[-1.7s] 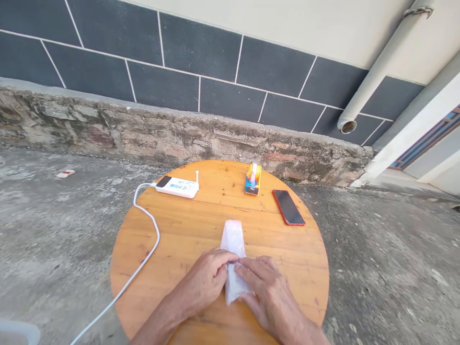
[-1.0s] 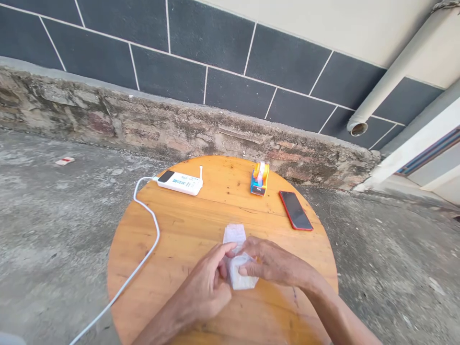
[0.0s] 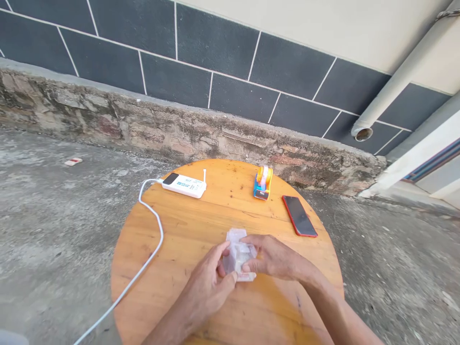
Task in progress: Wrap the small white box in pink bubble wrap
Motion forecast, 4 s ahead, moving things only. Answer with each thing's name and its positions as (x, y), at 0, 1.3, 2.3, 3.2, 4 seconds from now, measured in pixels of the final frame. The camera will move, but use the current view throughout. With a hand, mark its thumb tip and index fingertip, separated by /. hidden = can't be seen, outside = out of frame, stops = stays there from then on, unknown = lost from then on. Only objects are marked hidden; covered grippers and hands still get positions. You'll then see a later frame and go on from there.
small white box: (242, 259) (237, 278) stops
pink bubble wrap sheet: (240, 256) (237, 276) stops
right hand: (243, 269)/(240, 255) (247, 236)/(241, 243) (238, 238)/(235, 236) (242, 240)/(235, 233) (249, 249)/(238, 242)

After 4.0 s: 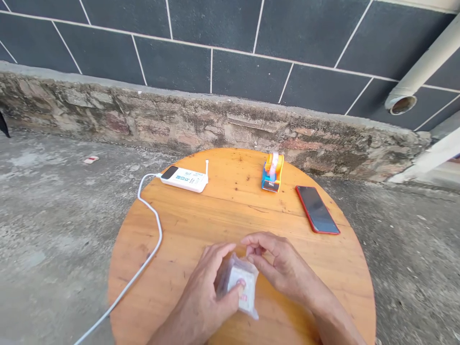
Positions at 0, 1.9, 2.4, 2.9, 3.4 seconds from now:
small white box: (241, 287) (240, 284) (242, 282) (240, 286) (240, 277)
left hand: (232, 282)/(236, 247) (238, 313)/(239, 249) (243, 325)/(242, 250) (234, 316)/(239, 251) (230, 298)/(238, 245)
right hand: (254, 254)/(240, 247) (279, 302)/(273, 262) unknown

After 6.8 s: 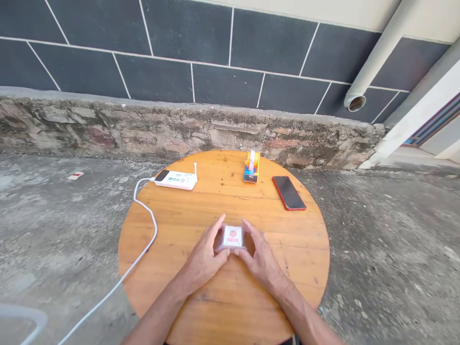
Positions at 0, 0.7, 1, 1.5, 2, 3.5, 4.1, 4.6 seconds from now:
left hand: (226, 248)/(223, 215) (219, 251)/(220, 217) (218, 248)/(220, 217) (201, 229)/(201, 217) (202, 232)/(207, 221) (205, 235)/(211, 224) (214, 245)/(221, 233) (214, 242)/(222, 234)
right hand: (237, 249)/(243, 221) (258, 235)/(259, 217) (252, 240)/(252, 221) (264, 235)/(262, 221) (263, 232)/(260, 221) (259, 235)/(259, 222) (249, 241)/(249, 221) (249, 243)/(250, 223)

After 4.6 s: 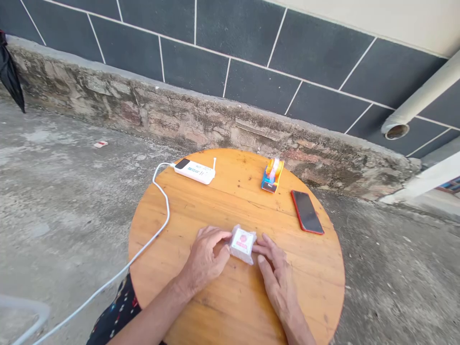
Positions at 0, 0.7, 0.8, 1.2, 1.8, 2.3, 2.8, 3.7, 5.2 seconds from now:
small white box: (243, 242) (243, 246) (241, 248) (240, 247) (242, 247) (242, 247) (241, 248) (238, 250) (234, 263)
left hand: (225, 247)/(234, 240) (229, 255)/(238, 231) (228, 257)/(237, 231) (229, 255)/(234, 222) (233, 259)/(239, 226) (233, 257)/(238, 226) (235, 252)/(236, 226) (235, 255)/(236, 224) (242, 269)/(242, 231)
right hand: (262, 257)/(265, 236) (259, 258)/(265, 234) (267, 255)/(269, 238) (263, 233)/(259, 231) (247, 248)/(247, 239) (247, 243)/(247, 239) (249, 236)/(246, 243) (249, 225)/(247, 233) (265, 192)/(263, 199)

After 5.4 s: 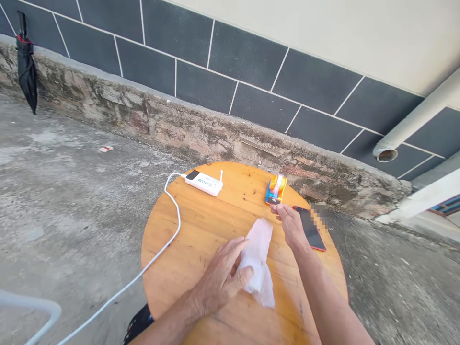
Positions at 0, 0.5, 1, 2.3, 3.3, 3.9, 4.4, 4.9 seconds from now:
small white box: (250, 274) (264, 269) (264, 269) (264, 269) (264, 269) (264, 269) (264, 269) (294, 266)
pink bubble wrap sheet: (257, 262) (256, 266) (260, 267) (261, 254) (257, 251) (255, 269) (246, 273) (246, 273)
left hand: (252, 271)/(253, 243) (245, 227)/(248, 215) (252, 225)/(257, 226) (232, 223)/(227, 227) (230, 227)/(228, 231) (227, 228)/(229, 229) (228, 228)/(231, 225) (225, 227)/(231, 226)
right hand: (277, 204)/(272, 210) (258, 229)/(266, 235) (278, 234)/(280, 246) (287, 235)/(286, 243) (295, 237)/(289, 237) outside (279, 310)/(274, 290) (294, 277)/(297, 251)

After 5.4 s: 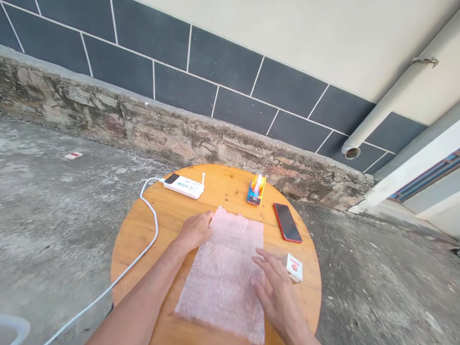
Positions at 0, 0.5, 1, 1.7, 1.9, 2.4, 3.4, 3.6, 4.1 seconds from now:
small white box: (293, 268) (293, 268) (293, 268) (293, 268) (293, 268) (293, 268) (293, 268) (293, 268) (270, 266)
left hand: (207, 228)/(212, 225) (217, 229)/(224, 225) (224, 252)/(228, 249) (224, 252)/(229, 251) (218, 264)/(225, 264) (199, 282)/(212, 269) (198, 285)/(210, 266) (199, 281)/(208, 260) (198, 282)/(210, 267)
right hand: (261, 279)/(256, 258) (239, 272)/(242, 248) (239, 272)/(244, 248) (249, 277)/(250, 257) (249, 277)/(250, 258) (254, 276)/(253, 257) (285, 273)/(282, 258) (300, 284)/(310, 261) (271, 278)/(274, 255)

